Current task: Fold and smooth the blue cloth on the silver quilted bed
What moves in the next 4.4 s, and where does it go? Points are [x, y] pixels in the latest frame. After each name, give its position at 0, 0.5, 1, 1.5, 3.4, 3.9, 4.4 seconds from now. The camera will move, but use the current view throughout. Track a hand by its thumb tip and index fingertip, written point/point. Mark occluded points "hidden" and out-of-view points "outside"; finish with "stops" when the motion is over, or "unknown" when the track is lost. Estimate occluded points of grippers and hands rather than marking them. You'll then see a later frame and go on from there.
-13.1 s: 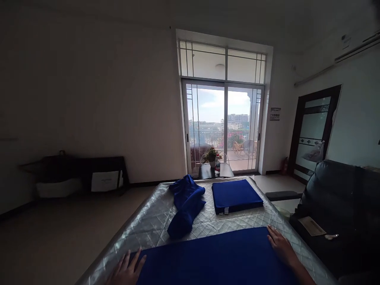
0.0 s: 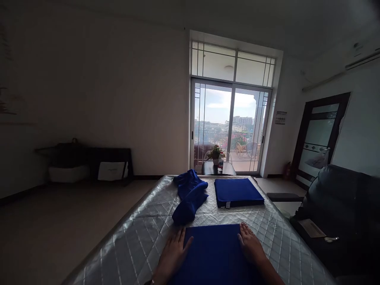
flat blue cloth: [214, 255] [212, 256] [213, 260] [214, 270] [217, 278] stops
left hand: [191, 240]/[185, 229] [180, 233]/[184, 230] [179, 232]/[183, 230] [181, 231]/[182, 229] outside unknown
right hand: [238, 235]/[239, 225] [242, 229]/[241, 223] [244, 224]/[243, 223] [246, 224]/[243, 224] outside outside outside

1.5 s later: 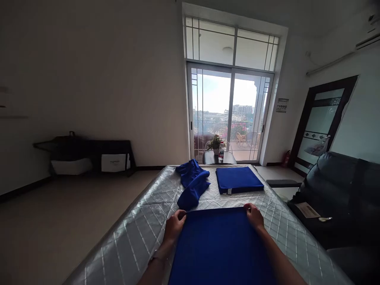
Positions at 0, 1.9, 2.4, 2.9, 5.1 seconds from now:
left hand: [187, 214]/[187, 213] outside/[209, 281] unknown
right hand: [247, 208]/[244, 208] outside/[252, 274] outside/[256, 277] [257, 280]/[252, 260] [243, 236]/[245, 222]

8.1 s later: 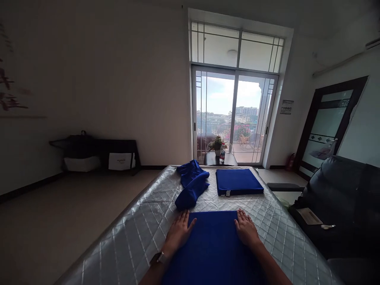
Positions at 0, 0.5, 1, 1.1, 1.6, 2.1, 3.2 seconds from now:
right hand: [236, 221]/[238, 211] [237, 221]/[239, 211] [242, 216]/[241, 209] [243, 215]/[242, 209] [243, 211]/[242, 210] stops

